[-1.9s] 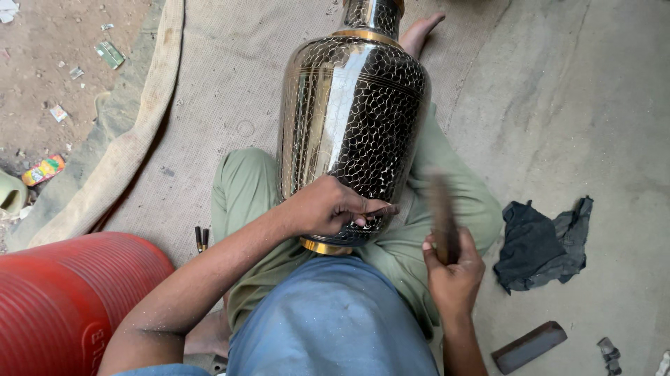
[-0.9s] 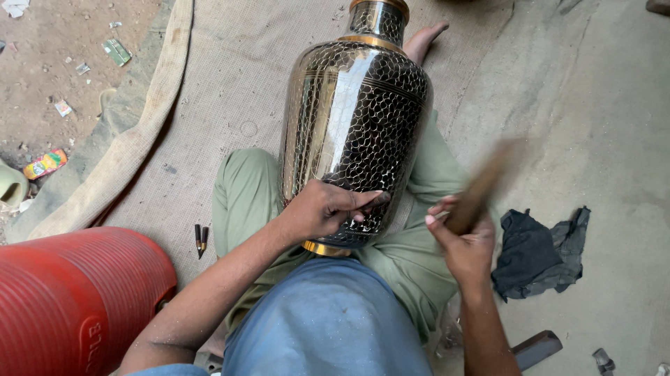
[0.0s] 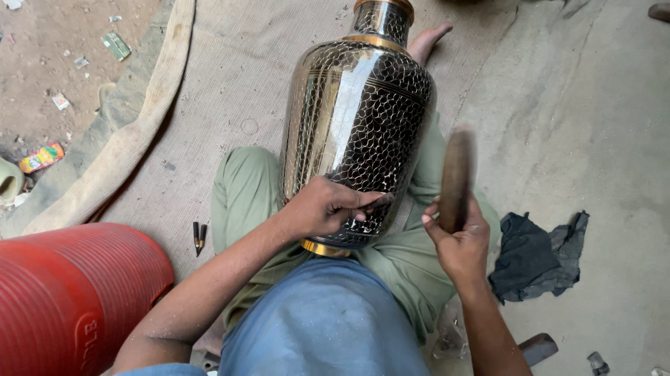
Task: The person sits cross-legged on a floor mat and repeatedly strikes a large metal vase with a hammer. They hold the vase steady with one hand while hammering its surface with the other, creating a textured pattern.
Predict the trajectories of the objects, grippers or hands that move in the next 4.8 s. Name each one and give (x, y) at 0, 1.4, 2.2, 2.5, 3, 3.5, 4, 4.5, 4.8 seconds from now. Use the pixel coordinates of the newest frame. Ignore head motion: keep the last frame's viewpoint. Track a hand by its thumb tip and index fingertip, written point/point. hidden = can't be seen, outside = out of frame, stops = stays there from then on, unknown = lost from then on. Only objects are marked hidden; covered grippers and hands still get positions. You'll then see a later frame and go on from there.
wooden stick mallet: (455, 183) (497, 203) (472, 203) (423, 203) (427, 193) (440, 210) (410, 179) (414, 173) (394, 192)
small metal chisel: (377, 202) (383, 204) (385, 204) (384, 203) (386, 201) (348, 185) (351, 200) (355, 202) (354, 208)
left hand: (348, 210)/(382, 198) (354, 211)/(390, 199) (353, 212)/(391, 197) (353, 209)/(393, 196) (352, 208)/(394, 194) (346, 207)/(355, 177) (340, 211)/(353, 187) stops
right hand: (429, 220)/(439, 195) (424, 220)/(440, 201) (427, 226)/(442, 209) (426, 226)/(437, 209) (425, 220)/(439, 199) (404, 240)/(422, 235) (445, 212)/(448, 187) (449, 201)/(437, 174) (444, 195)/(434, 173)

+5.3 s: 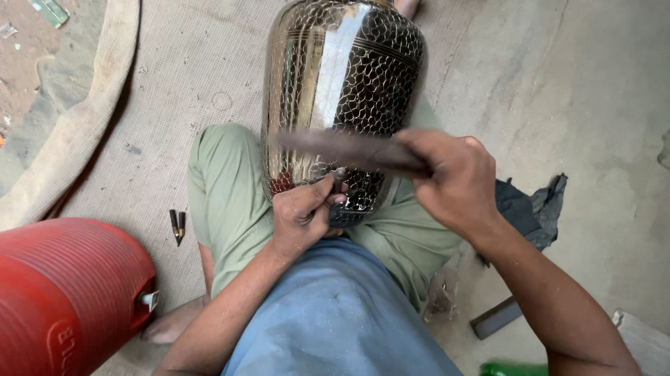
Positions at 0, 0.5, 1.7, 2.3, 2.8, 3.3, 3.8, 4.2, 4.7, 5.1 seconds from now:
wooden stick mallet: (361, 153) (387, 128) (459, 163) (477, 158) (432, 162) (421, 161) (464, 158) (497, 156) (493, 151) (471, 180)
small metal chisel: (338, 182) (340, 184) (356, 192) (363, 190) (364, 189) (366, 184) (370, 185) (374, 184) stops
left hand: (332, 194)/(341, 169) (326, 199)/(341, 176) (324, 203)/(359, 184) (330, 201)/(363, 186) (332, 201)/(369, 184) (348, 201)/(370, 176) (347, 199)/(377, 177) (344, 196)/(379, 178) (350, 199)/(383, 179) (356, 201)/(381, 181)
right hand: (407, 167)/(397, 142) (423, 180)/(410, 157) (428, 207)/(438, 184) (422, 193)/(438, 175) (426, 201)/(426, 186) (430, 196)/(436, 167) (431, 195)/(436, 177) (420, 187)/(440, 168) (422, 195)/(433, 176) (442, 214)/(444, 198)

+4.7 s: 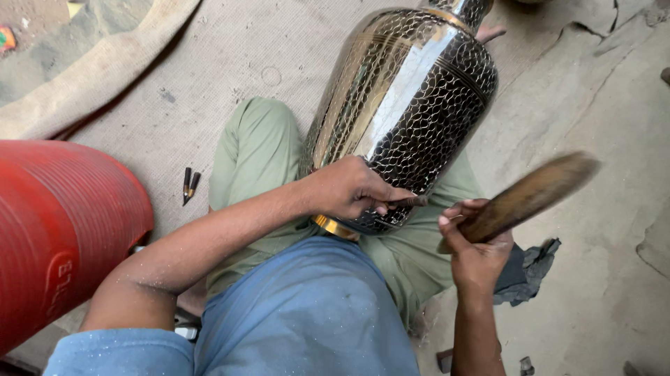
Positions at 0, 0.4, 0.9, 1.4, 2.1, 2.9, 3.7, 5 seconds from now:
wooden stick mallet: (520, 202) (490, 222) (446, 220) (436, 207) (489, 225) (450, 202) (441, 227) (415, 162)
small metal chisel: (409, 202) (409, 203) (405, 203) (400, 203) (406, 206) (410, 205) (398, 201) (372, 170)
left hand: (378, 207)/(420, 198) (383, 211)/(415, 199) (385, 213)/(417, 198) (372, 202)/(412, 197) (378, 213)/(411, 203) (382, 217)/(419, 203) (375, 209)/(408, 198) (357, 177)/(380, 160)
right hand: (440, 222)/(457, 208) (454, 245)/(460, 231) (449, 240)/(463, 227) (427, 240)/(452, 227) (448, 239)/(470, 223) (440, 224)/(460, 209) (441, 257)/(460, 240) (443, 187)/(449, 163)

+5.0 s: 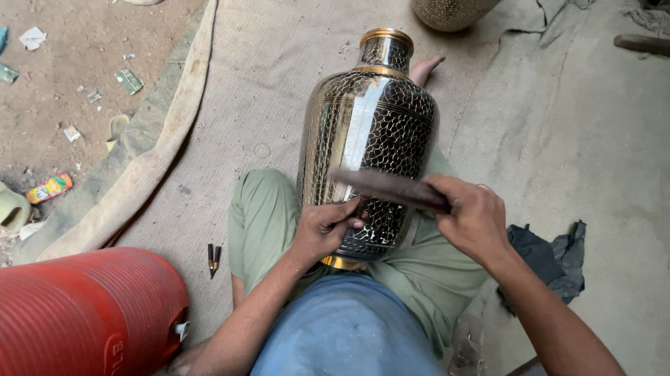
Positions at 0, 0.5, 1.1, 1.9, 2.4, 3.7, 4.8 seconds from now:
wooden stick mallet: (396, 190) (429, 183) (434, 197) (400, 184) (383, 175) (406, 193) (472, 200)
small metal chisel: (360, 208) (367, 209) (355, 201) (361, 215) (361, 209) (355, 212) (390, 209)
left hand: (350, 218)/(364, 197) (362, 222)/(371, 198) (358, 217)/(359, 193) (357, 221)/(358, 199) (362, 222)/(360, 197) (355, 220)/(350, 197) (364, 220)/(398, 204)
right hand: (428, 206)/(426, 183) (451, 223)/(440, 200) (475, 234)/(462, 207) (443, 177)/(416, 155) (432, 182)/(416, 162) (465, 207)/(444, 183) (427, 238)/(439, 217)

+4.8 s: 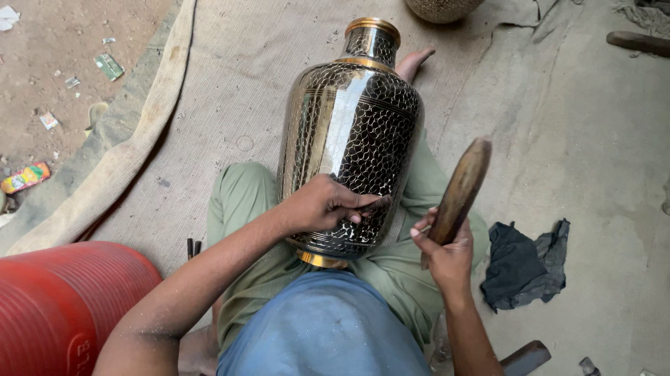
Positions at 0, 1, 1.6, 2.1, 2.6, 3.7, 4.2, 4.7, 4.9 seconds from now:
wooden stick mallet: (459, 196) (417, 216) (421, 211) (460, 205) (471, 189) (421, 180) (428, 179) (475, 191) (466, 204)
small metal chisel: (375, 205) (377, 205) (380, 205) (385, 203) stops
left hand: (349, 215)/(383, 199) (349, 212)/(384, 200) (362, 218)/(389, 199) (366, 219)/(388, 201) (365, 219)/(393, 196) (368, 215)/(394, 191) (368, 218)/(395, 193) (367, 220)/(391, 197) (366, 219)/(390, 197)
right hand: (413, 233)/(426, 213) (421, 248)/(432, 225) (421, 239)/(436, 220) (420, 236)/(437, 221) (425, 229)/(444, 203) (425, 213)/(434, 196) (423, 216)/(432, 196) (429, 233)/(438, 216) (428, 242)/(439, 223)

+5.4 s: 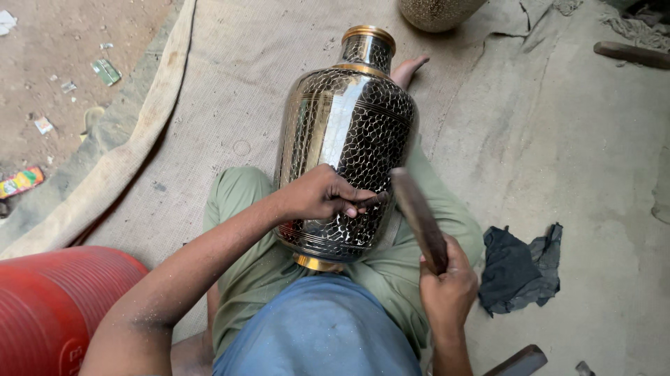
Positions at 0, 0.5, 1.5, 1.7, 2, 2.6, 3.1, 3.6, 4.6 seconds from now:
wooden stick mallet: (420, 220) (401, 222) (404, 161) (391, 189) (410, 149) (403, 158) (386, 196) (392, 195) (391, 188)
small metal chisel: (372, 200) (315, 152) (337, 198) (340, 202) (341, 200) (344, 200) (346, 205) (339, 203) (346, 201)
left hand: (353, 212)/(380, 196) (320, 179)/(322, 148) (332, 212)/(343, 188) (337, 213)/(346, 188) (336, 214)/(346, 190) (334, 214)/(348, 190) (339, 215)/(350, 194) stops
right hand: (420, 255)/(432, 235) (391, 255)/(413, 241) (411, 202)/(418, 186) (425, 201)/(418, 180) (423, 203)/(420, 181) (420, 207)/(422, 183) (428, 215)/(419, 195) (430, 227)/(424, 193) (428, 213)/(424, 186)

